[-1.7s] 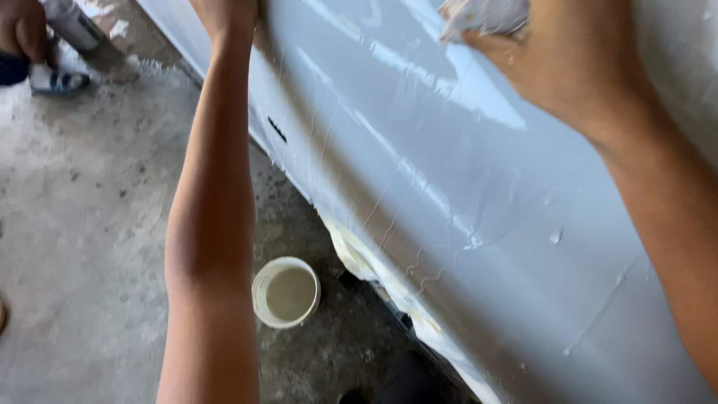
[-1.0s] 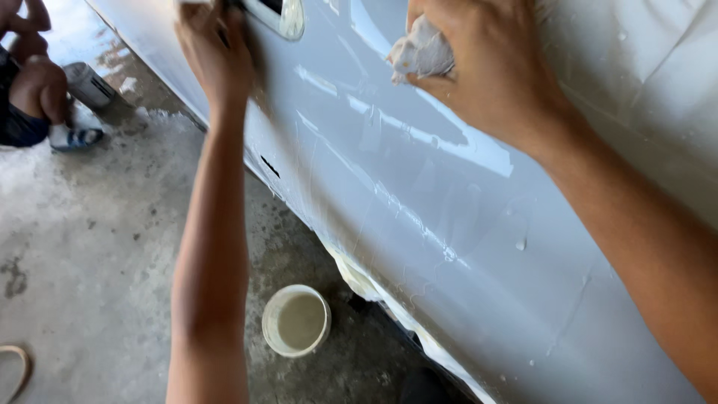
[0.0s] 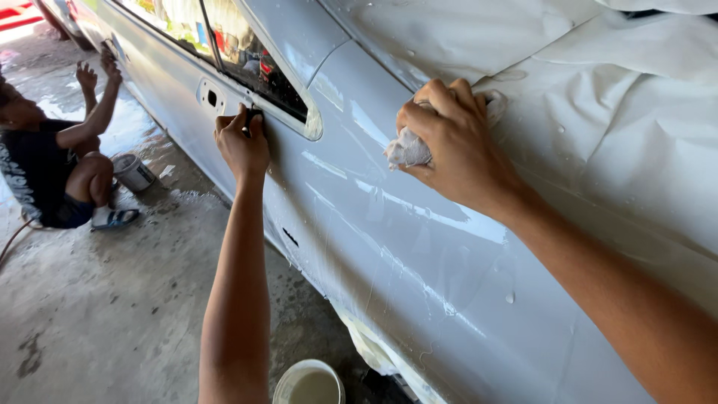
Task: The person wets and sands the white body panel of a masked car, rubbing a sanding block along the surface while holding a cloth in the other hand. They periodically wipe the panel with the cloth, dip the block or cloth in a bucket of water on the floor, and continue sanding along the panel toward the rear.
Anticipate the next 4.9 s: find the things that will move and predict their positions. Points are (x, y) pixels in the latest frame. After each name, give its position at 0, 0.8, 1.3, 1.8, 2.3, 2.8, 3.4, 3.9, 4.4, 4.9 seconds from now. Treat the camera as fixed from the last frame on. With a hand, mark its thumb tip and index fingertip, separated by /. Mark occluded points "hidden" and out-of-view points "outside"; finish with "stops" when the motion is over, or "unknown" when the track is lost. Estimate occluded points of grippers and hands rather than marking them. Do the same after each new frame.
crumpled white cloth: (411, 148) (405, 151) (408, 149) (410, 149) (414, 146) (428, 140) (464, 178) (379, 247) (249, 288) (235, 337)
black sanding block: (251, 120) (301, 158) (302, 153) (266, 122) (272, 125) (272, 146) (265, 324) (244, 391) (231, 340) (218, 370)
left hand: (258, 100)/(242, 81) (306, 142)/(294, 114) (308, 134)/(296, 109) (280, 104)/(268, 81) (284, 108)/(268, 87) (278, 125)/(261, 107) (273, 335)/(267, 307) outside/(245, 371) (208, 349)/(252, 349) (202, 377)/(234, 368)
right hand: (393, 166)/(403, 137) (396, 168)/(405, 135) (396, 166)/(408, 136) (394, 161)/(412, 137) (397, 161)/(419, 141) (410, 156)/(425, 134) (436, 194)/(460, 161) (351, 255)/(373, 234) (267, 292)/(278, 284) (192, 376)/(236, 363)

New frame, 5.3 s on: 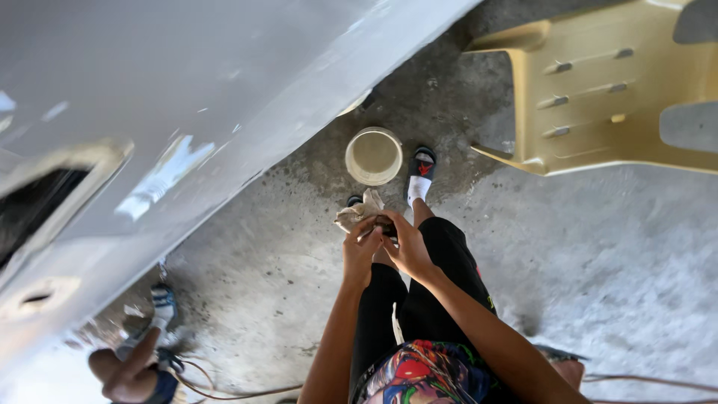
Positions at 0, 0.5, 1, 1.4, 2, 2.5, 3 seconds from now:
crumpled white cloth: (359, 213) (374, 174) (372, 173) (367, 180) (81, 111) outside (87, 182)
black sanding block: (385, 226) (410, 210) (418, 230) (419, 219) (343, 196) (329, 93) (325, 181)
left hand: (381, 228)/(377, 214) (380, 178)/(373, 152) (391, 172)/(387, 155) (379, 184)/(378, 165) (97, 151)/(131, 66) (45, 90)/outside (136, 222)/(118, 168)
right hand: (376, 233)/(381, 206) (397, 210)/(413, 191) (408, 231)/(424, 212) (408, 211)/(418, 197) (330, 194)/(357, 161) (316, 106)/(333, 90) (322, 182)/(352, 175)

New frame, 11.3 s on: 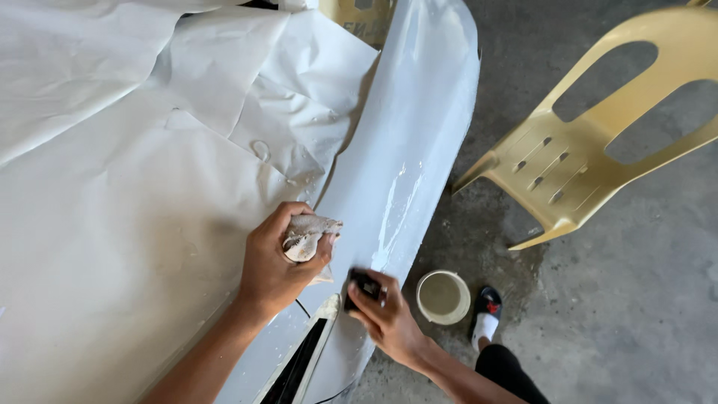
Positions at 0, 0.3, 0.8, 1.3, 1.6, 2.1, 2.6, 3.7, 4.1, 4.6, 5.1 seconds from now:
crumpled white cloth: (309, 239) (310, 240) (304, 233) (294, 221) (242, 193) (279, 193) (286, 188) (293, 182) (289, 184) (298, 181) (295, 183)
black sanding block: (362, 290) (412, 158) (389, 190) (381, 213) (342, 234) (358, 164) (371, 148) (371, 148) (368, 141) (382, 127) (377, 125)
left hand: (333, 239)/(317, 219) (331, 242)/(316, 223) (324, 227)/(305, 206) (312, 211)/(293, 200) (257, 169)/(243, 172) (297, 183)/(277, 174) (311, 183)/(280, 167) (317, 182)/(290, 168) stops
right hand: (363, 290)/(372, 257) (399, 173)/(401, 149) (379, 209)/(380, 186) (368, 229)/(366, 208) (344, 256)/(334, 229) (352, 192)/(344, 163) (377, 164)/(355, 146) (382, 162)/(358, 150) (382, 154)/(356, 141) (401, 143)/(378, 114) (367, 131)/(370, 113)

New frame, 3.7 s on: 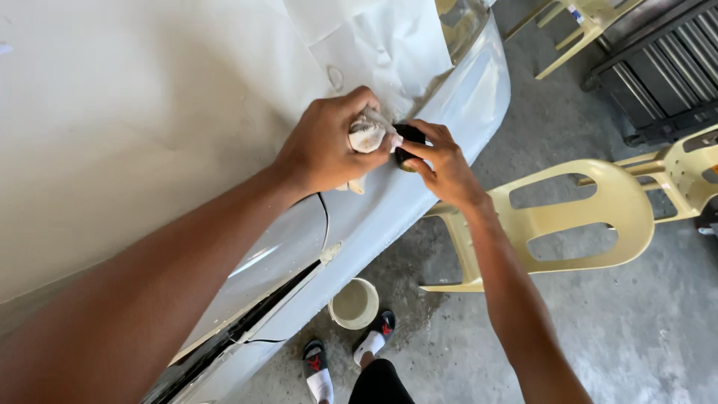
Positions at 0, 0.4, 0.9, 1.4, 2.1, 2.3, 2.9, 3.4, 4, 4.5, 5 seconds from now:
crumpled white cloth: (369, 135) (371, 135) (373, 137) (373, 137) (377, 141) (378, 156) (375, 157) (378, 159) (375, 160) stops
black sanding block: (409, 147) (410, 140) (421, 136) (421, 132) (423, 139) (411, 152) (407, 152) (408, 132) (407, 129) stops
left hand: (391, 148)/(374, 121) (396, 148)/(377, 124) (391, 150)/(372, 128) (394, 150)/(376, 126) (398, 159)/(382, 135) (393, 178)/(417, 110) (388, 176)/(409, 125) (397, 182)/(399, 114) (391, 185)/(403, 116) (390, 184)/(399, 125) (389, 184)/(401, 127)
right hand: (409, 164)/(400, 142) (413, 157)/(402, 134) (426, 158)/(426, 124) (410, 131)/(420, 119) (420, 135)/(428, 111) (422, 152)/(423, 115) (424, 142)/(407, 111) (424, 132)/(422, 118) (402, 147)/(419, 106) (395, 147)/(414, 97) (393, 143)/(417, 97)

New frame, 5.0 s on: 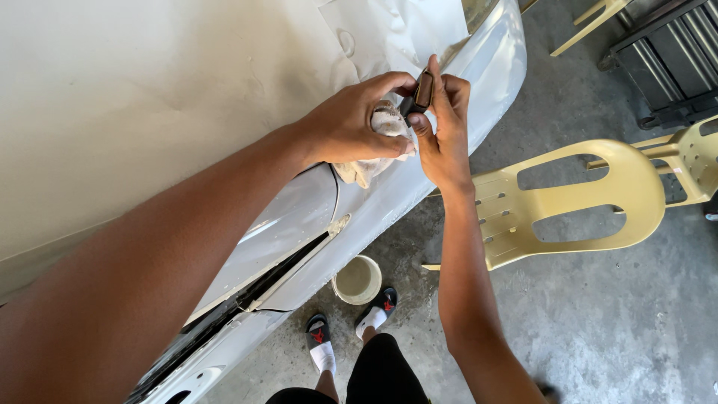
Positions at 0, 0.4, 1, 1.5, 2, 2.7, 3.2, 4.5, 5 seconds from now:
crumpled white cloth: (384, 131) (383, 127) (384, 128) (382, 127) (388, 118) (346, 118) (398, 74) (404, 86) (404, 87)
black sanding block: (421, 92) (416, 87) (412, 103) (412, 108) (443, 107) (412, 106) (402, 108) (423, 119) (423, 118)
left hand: (401, 154)/(416, 95) (407, 153)/(409, 59) (402, 151)/(409, 77) (404, 148)/(419, 85) (385, 157)/(398, 92) (339, 141)/(364, 99) (392, 100)/(402, 63) (407, 106)/(409, 58) (406, 108)/(410, 62)
right hand: (406, 112)/(433, 63) (404, 106)/(425, 74) (404, 121)/(438, 75) (404, 125)/(425, 89) (432, 112)/(445, 90) (405, 113)/(416, 94) (397, 120)/(405, 99) (404, 120)/(404, 99) (407, 122)/(411, 98)

